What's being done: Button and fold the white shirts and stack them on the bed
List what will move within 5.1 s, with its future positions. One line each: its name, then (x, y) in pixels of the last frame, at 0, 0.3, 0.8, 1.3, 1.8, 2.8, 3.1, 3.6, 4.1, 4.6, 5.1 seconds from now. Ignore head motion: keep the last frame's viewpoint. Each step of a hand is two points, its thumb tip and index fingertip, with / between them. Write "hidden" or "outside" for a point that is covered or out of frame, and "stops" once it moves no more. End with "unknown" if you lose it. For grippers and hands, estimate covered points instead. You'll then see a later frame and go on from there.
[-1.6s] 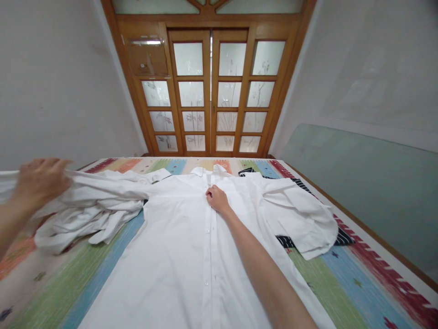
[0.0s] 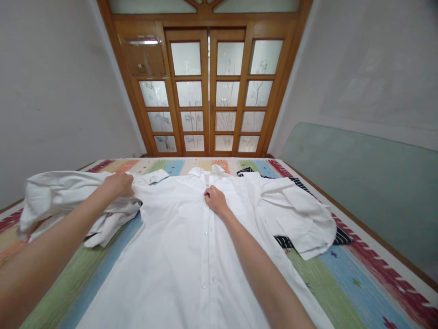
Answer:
left hand: (131, 190)/(129, 186) (158, 185)/(156, 184) (151, 190)/(153, 191) (153, 179)/(154, 176) (144, 173)/(151, 172) (189, 190)/(182, 184) (185, 187)/(185, 189) (156, 192)/(152, 189) (144, 193)/(145, 188) (149, 203)/(146, 194) (137, 231)/(136, 222)

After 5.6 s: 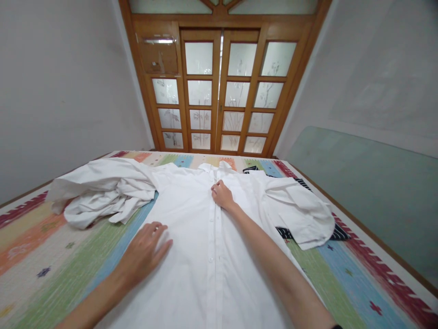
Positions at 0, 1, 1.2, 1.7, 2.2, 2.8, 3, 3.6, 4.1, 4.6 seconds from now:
left hand: (170, 242)/(169, 236) (206, 311)/(198, 312) (179, 269)/(181, 265) (165, 326)/(181, 272) (179, 293)/(198, 270) (203, 201)/(203, 198) (202, 203)/(203, 205) (214, 214)/(215, 202) (210, 209)/(212, 205) (210, 210)/(211, 209)
right hand: (214, 191)/(211, 190) (212, 195)/(212, 193) (212, 195)/(212, 193) (212, 195)/(212, 193) (196, 229)/(194, 212) (217, 211)/(211, 208) (221, 198)/(217, 194) (218, 190)/(218, 187) (215, 187)/(215, 187) (215, 184)/(215, 183)

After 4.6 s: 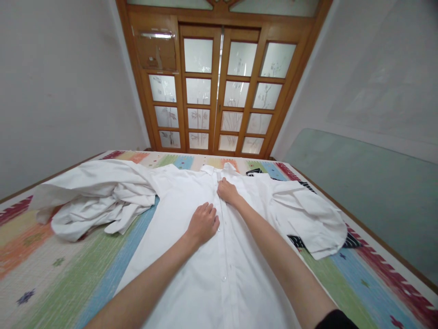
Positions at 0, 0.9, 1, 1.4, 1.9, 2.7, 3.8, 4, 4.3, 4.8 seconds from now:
left hand: (216, 216)/(217, 215) (202, 204)/(196, 194) (199, 201)/(192, 191) (194, 192)/(188, 189) (201, 193)/(197, 184) (199, 198)/(200, 191) (201, 203)/(196, 193) (201, 201)/(195, 191) (200, 194)/(195, 185) (196, 184)/(194, 178)
right hand: (219, 188)/(218, 186) (222, 198)/(220, 196) (223, 201)/(220, 197) (224, 206)/(221, 198) (224, 206)/(221, 198) (225, 211)/(222, 202) (226, 215)/(224, 205) stops

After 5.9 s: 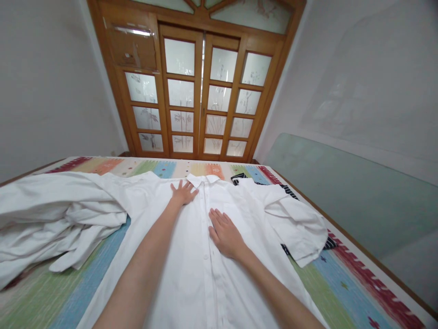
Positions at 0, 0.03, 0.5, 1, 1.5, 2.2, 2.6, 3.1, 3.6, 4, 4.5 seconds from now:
left hand: (197, 190)/(195, 184) (197, 190)/(195, 184) (201, 195)/(199, 188) (201, 196)/(198, 188) (202, 191)/(199, 185) (207, 192)/(205, 197) (207, 194)/(208, 182) (205, 193)/(209, 193) stops
right hand: (211, 228)/(208, 214) (211, 228)/(207, 214) (208, 229)/(210, 212) (211, 229)/(213, 227) (212, 229)/(215, 234) (212, 230)/(216, 233) (235, 202)/(236, 207) (237, 184)/(233, 187) (230, 193)/(231, 192) (234, 181)/(236, 182) (245, 193)/(247, 186)

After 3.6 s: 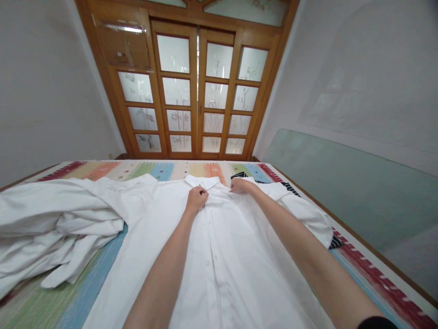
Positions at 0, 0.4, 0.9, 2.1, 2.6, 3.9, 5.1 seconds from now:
right hand: (231, 193)/(231, 192) (234, 181)/(236, 182) (247, 193)/(248, 186) (260, 190)/(262, 192) (260, 180)/(264, 187) (252, 184)/(253, 186) unknown

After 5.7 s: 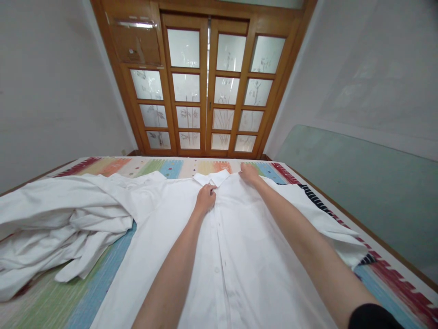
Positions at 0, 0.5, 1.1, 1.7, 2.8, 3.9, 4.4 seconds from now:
right hand: (241, 174)/(240, 170) (231, 179)/(232, 177) (231, 178)/(230, 176) (228, 176)/(230, 176) (301, 221)/(308, 221) (329, 205)/(338, 208) (313, 176)/(308, 176)

